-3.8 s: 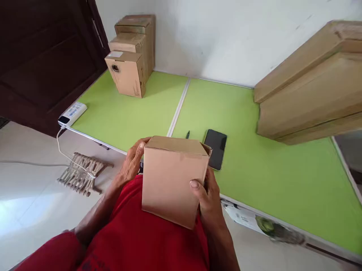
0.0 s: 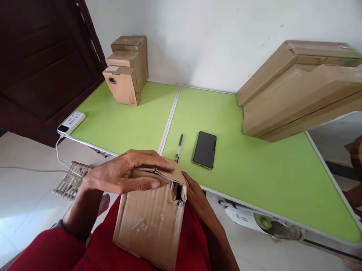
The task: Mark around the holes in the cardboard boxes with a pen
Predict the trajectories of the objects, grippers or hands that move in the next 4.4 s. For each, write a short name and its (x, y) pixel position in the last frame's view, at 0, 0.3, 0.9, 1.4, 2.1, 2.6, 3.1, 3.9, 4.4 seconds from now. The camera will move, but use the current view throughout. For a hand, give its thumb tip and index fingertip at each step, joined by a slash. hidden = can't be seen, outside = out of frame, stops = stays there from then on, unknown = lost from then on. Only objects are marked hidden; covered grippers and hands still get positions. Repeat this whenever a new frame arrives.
cube-shaped cardboard box with torn corner: (152, 215) (158, 212) (154, 210) (155, 205) (154, 208) (154, 209) (156, 213) stops
pen with black grip: (179, 148) (179, 148) (179, 148) (179, 148) (179, 146) (191, 142) (288, 179) hidden hidden
left hand: (159, 185)/(178, 169) (165, 185)/(181, 173) (175, 177)/(175, 169) (173, 173)/(174, 172) (173, 175)/(172, 172) (177, 175)/(174, 172) (176, 169)/(177, 172) (175, 166)/(179, 171) (176, 166)/(179, 174)
right hand: (179, 172)/(172, 176) (204, 204)/(198, 179) (179, 181)/(180, 195) (184, 152)/(186, 160) (184, 151)/(176, 143) (194, 147)/(190, 146) (254, 169)/(238, 166) (219, 201)/(217, 195) (207, 200)/(206, 191)

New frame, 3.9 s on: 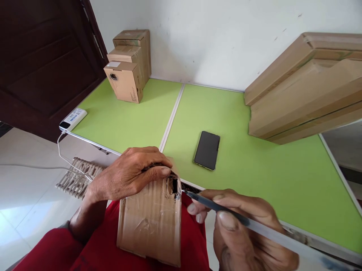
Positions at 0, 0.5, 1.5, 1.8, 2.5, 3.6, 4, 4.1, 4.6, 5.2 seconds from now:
pen with black grip: hidden (262, 238) (254, 237) (240, 238) (237, 240) (244, 234) (232, 236) (232, 238) (252, 232) (260, 218)
left hand: (172, 167)/(177, 172) (173, 168)/(177, 175) (174, 168)/(175, 173) (176, 172)/(176, 174) (177, 173)/(176, 175) (178, 180)/(175, 173) (176, 175)/(174, 174) stops
right hand: (217, 206)/(215, 200) (204, 204)/(203, 195) (216, 210)/(215, 203) (199, 204)/(205, 197) (199, 210)/(200, 208) (201, 199)/(205, 193) (189, 204)/(190, 196) (190, 204)/(190, 198) (208, 202)/(204, 202) (217, 197)/(211, 198)

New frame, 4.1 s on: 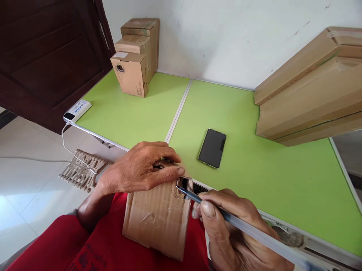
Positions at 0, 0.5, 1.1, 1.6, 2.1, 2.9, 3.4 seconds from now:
cube-shaped cardboard box with torn corner: (158, 211) (158, 211) (158, 211) (158, 210) (158, 210) (155, 201) (152, 199)
pen with black grip: hidden hidden hidden hidden hidden (193, 137) (185, 142)
left hand: (185, 170)/(182, 168) (186, 169)/(183, 164) (186, 169)/(184, 163) (185, 168)/(184, 163) (185, 166)/(184, 163) (165, 175)/(176, 169) (155, 170)/(169, 165)
right hand: (199, 199)/(201, 193) (218, 198)/(214, 198) (227, 194)/(221, 195) (225, 188)/(214, 189) (218, 176)/(212, 184) (186, 152)/(187, 154) (190, 147)/(196, 147)

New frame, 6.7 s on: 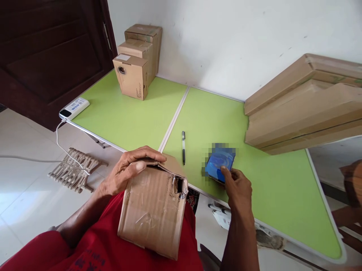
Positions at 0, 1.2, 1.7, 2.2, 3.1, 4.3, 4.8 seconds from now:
cube-shaped cardboard box with torn corner: (154, 205) (147, 175) (136, 151) (115, 81) stops
oblong taped cardboard box with white label: (305, 122) (305, 122) (305, 122) (305, 122) (305, 122) (328, 91) outside
right hand: (221, 166)/(224, 170) (172, 151)/(159, 143) (149, 125)/(137, 129) (144, 103)/(136, 115) (219, 126)/(210, 130) (261, 121)/(268, 118) (251, 127)/(266, 112)

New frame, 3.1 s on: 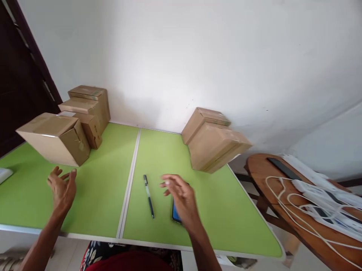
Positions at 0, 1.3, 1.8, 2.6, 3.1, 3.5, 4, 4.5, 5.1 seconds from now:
oblong taped cardboard box with white label: (219, 151) (212, 142) (224, 150) outside hidden (195, 264) (206, 252) hidden hidden
left hand: (75, 169)/(58, 166) (190, 135)/(186, 137) (160, 167)/(157, 150) (101, 190)/(102, 162) unknown
right hand: (167, 179)/(162, 179) (194, 157)/(197, 151) (187, 174)/(192, 157) (171, 216)/(154, 198) (144, 236)/(146, 208) unknown

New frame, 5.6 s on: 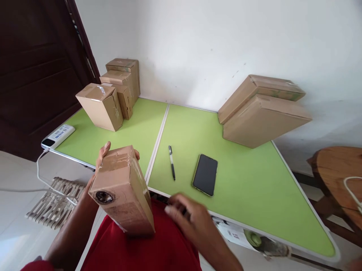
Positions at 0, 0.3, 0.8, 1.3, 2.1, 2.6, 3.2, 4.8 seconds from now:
pen with black grip: (172, 163) (172, 163) (172, 163) (172, 163) (167, 152) (208, 169) (206, 174) hidden
oblong taped cardboard box with white label: (125, 194) (127, 185) (140, 179) (145, 180) (144, 185) (147, 197) (141, 201) (146, 202)
right hand: (167, 204)/(169, 206) (179, 170)/(181, 162) (200, 170)/(193, 162) (196, 170)/(190, 164) (173, 168)/(176, 174) (200, 167)/(200, 172) (191, 172)/(192, 175) unknown

